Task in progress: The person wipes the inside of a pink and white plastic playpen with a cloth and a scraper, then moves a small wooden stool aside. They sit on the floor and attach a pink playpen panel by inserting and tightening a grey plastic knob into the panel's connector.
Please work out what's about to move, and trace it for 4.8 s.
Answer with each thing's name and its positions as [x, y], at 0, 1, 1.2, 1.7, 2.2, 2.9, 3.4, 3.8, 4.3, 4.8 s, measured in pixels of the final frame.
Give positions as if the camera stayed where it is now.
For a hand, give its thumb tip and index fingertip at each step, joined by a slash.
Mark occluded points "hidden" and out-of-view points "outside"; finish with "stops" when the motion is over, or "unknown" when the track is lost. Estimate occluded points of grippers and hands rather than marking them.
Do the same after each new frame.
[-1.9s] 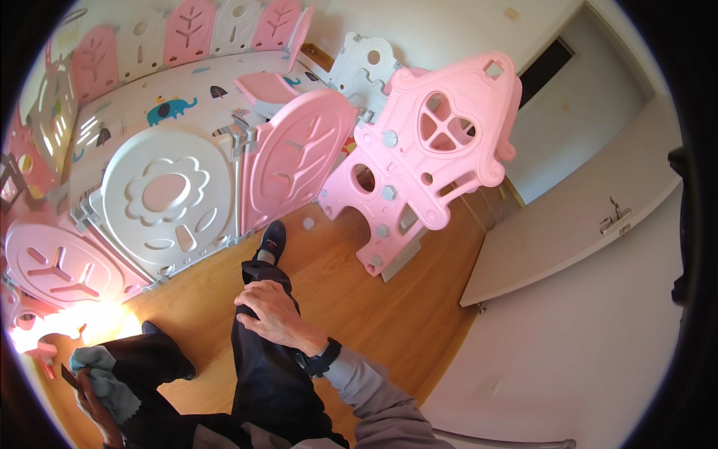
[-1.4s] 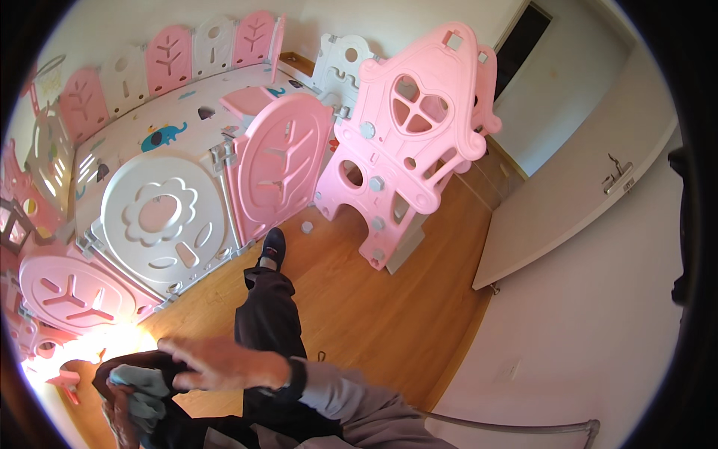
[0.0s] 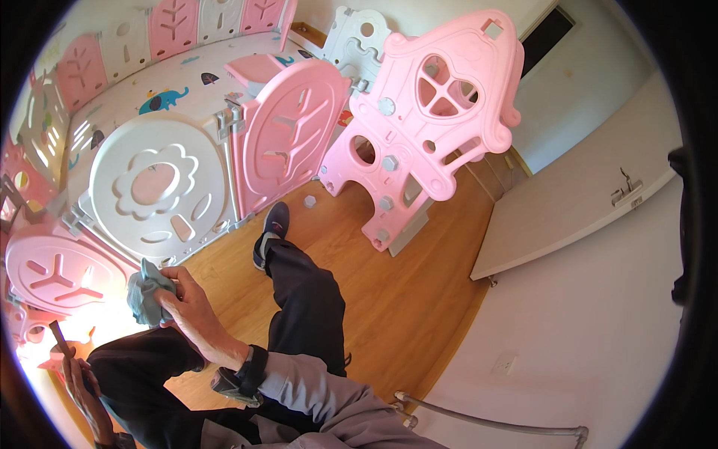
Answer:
blue-grey cloth: [148, 294] [156, 298] [170, 288] [196, 301] [194, 293] stops
metal scraper with blue handle: [64, 346] [89, 351] [88, 355] [86, 363] [86, 353] [95, 322] [118, 324] [132, 296] [151, 269] [355, 288]
small wooden stool: hidden [245, 402] [245, 402] [245, 402] [245, 402] hidden hidden [257, 374] hidden hidden
left hand: [70, 364]/[71, 350] [90, 361]/[91, 349] [89, 362]/[89, 350] [88, 367]/[90, 359] [87, 359]/[89, 348] [96, 338]/[100, 324] [117, 334]/[122, 330] [129, 301]/[134, 300] [152, 284]/[156, 281] [335, 315]/[328, 296]
right hand: [155, 293]/[153, 278] [159, 279]/[157, 270] [174, 272]/[172, 264] [199, 287]/[199, 282] [199, 281]/[201, 272] [351, 307]/[346, 301] [307, 362]/[303, 363] [311, 346]/[308, 349] [329, 306]/[324, 307] [347, 293]/[325, 275]

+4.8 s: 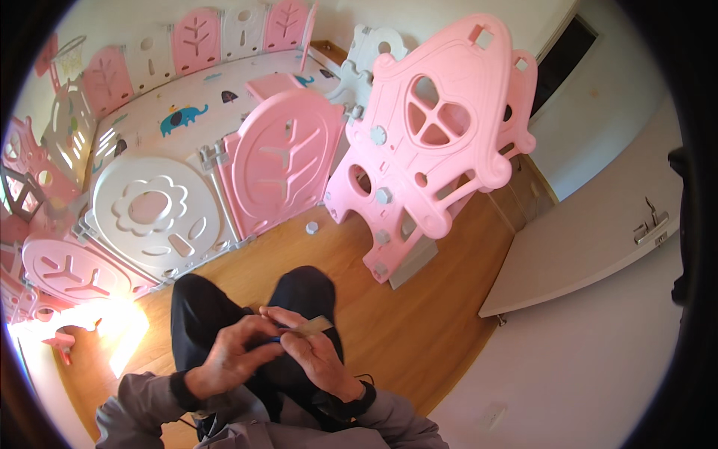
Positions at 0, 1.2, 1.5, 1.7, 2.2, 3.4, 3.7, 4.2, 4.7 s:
metal scraper with blue handle: [301, 330] [331, 256] [338, 260] [338, 257] [376, 219] [434, 230] [445, 223] stops
grey plastic knob: [312, 228] [312, 228] [312, 234] [314, 234] [343, 208] [396, 196] [403, 196] [416, 187] [415, 184]
left hand: [279, 352]/[274, 334] [307, 244]/[311, 229] [308, 246]/[313, 231] [314, 241]/[313, 232] [335, 209]/[341, 207] [386, 192]/[395, 195] [397, 193]/[398, 191] [409, 183]/[411, 183] [409, 175]/[406, 179]
right hand: [288, 335]/[272, 313] [324, 254]/[309, 260] [332, 258]/[317, 264] [333, 255]/[319, 260] [362, 214]/[358, 214] [424, 218]/[423, 214] [456, 209]/[454, 207] stops

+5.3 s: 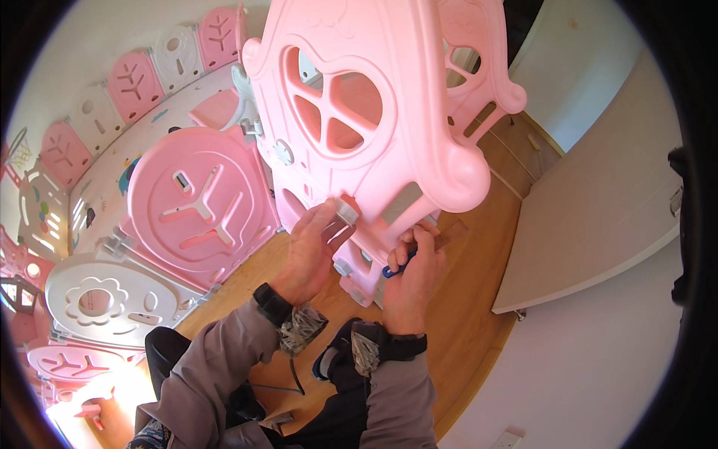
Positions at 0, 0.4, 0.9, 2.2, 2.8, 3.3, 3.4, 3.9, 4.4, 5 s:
metal scraper with blue handle: [409, 254] [410, 254] [397, 264] [397, 269] [389, 264] [384, 265] [385, 264] stops
grey plastic knob: [344, 212] [344, 225] [348, 232] [348, 209] [348, 207] [349, 208] [350, 210] [355, 211] [354, 219] [330, 232]
left hand: [330, 202]/[342, 203] [342, 231]/[343, 213] [352, 254]/[342, 214] [359, 224]/[338, 198] [362, 220]/[340, 197] [363, 219]/[338, 199] [364, 221]/[339, 200] [367, 222]/[344, 202] [365, 233]/[347, 207] [340, 247]/[324, 220]
right hand: [420, 227]/[416, 221] [419, 226]/[416, 222] [407, 239]/[402, 237] [407, 240]/[409, 236] [396, 229]/[402, 226] [392, 230]/[399, 230] [393, 230]/[399, 230] [394, 231]/[401, 229] [397, 232]/[406, 224] [399, 230]/[400, 232]

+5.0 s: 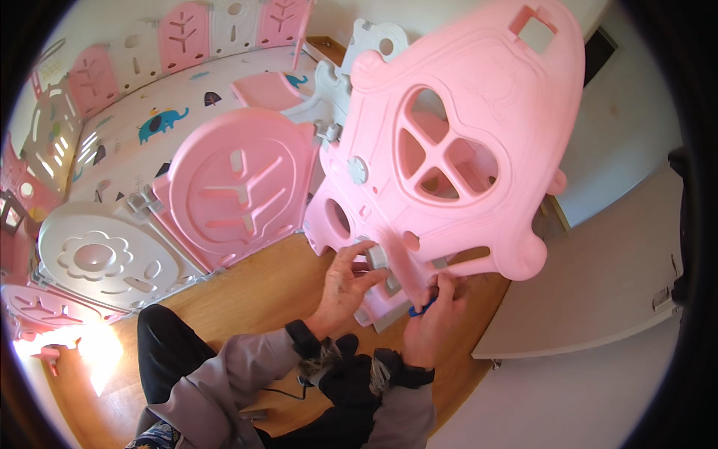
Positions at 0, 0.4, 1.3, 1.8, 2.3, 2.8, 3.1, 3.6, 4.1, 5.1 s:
grey plastic knob: [376, 257] [356, 271] [363, 289] [361, 284] [358, 283] [360, 280] [370, 268] [386, 252] [386, 264] [378, 248]
left hand: [383, 274]/[372, 244] [362, 284]/[356, 260] [349, 296]/[371, 274] [339, 276]/[374, 272] [332, 265]/[370, 263] [343, 266]/[367, 262] [366, 266]/[376, 259] [383, 248]/[379, 245] [386, 260]/[382, 256] [371, 244]/[371, 242]

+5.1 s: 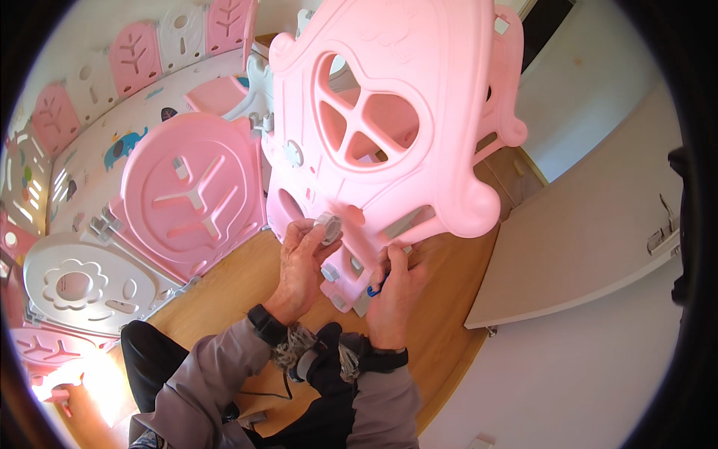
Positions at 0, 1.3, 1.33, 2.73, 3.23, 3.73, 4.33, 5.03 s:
grey plastic knob: [326, 229] [353, 217] [352, 216] [355, 217] [342, 222] [343, 230] [349, 228] [350, 221]
left hand: [317, 225]/[320, 224] [363, 234]/[344, 204] [363, 234]/[344, 205] [365, 238]/[345, 205] [340, 233]/[335, 212] [332, 228]/[345, 224] [343, 225]/[343, 218] [347, 216]/[336, 216]

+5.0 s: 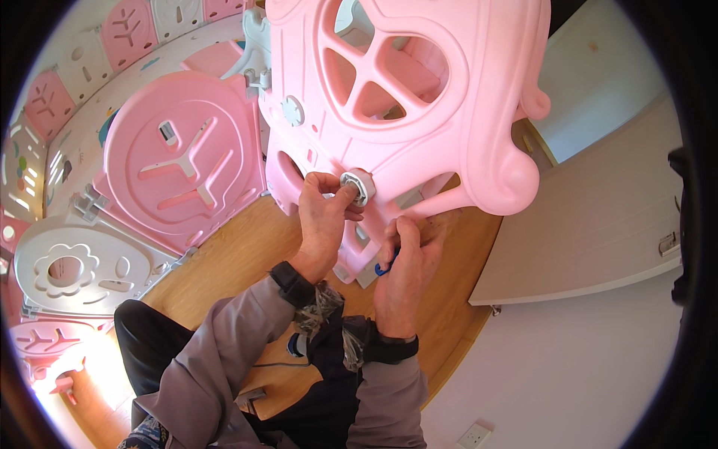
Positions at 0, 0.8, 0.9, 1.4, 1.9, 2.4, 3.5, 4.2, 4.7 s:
metal scraper with blue handle: [394, 255] [393, 255] [393, 255] [392, 253] [393, 254] [394, 254] [399, 258] [293, 275] [226, 322]
grey plastic knob: [357, 187] [358, 186] [358, 186] [360, 185] [363, 191] [364, 189] [361, 186] [235, 294] [212, 362]
left hand: [353, 181]/[341, 182] [351, 184]/[341, 176] [352, 183]/[344, 175] [350, 184]/[353, 178] [356, 187]/[352, 178] [360, 184]/[351, 183] [358, 180]/[351, 180] [231, 286]/[246, 278] [213, 352]/[227, 351]
right hand: [404, 217]/[409, 217] [403, 217]/[410, 218] [403, 217]/[409, 217] [403, 217]/[410, 217] [405, 216]/[412, 218] [406, 217]/[411, 216] [404, 222]/[414, 218] [290, 249]/[265, 256] [206, 328]/[210, 317]

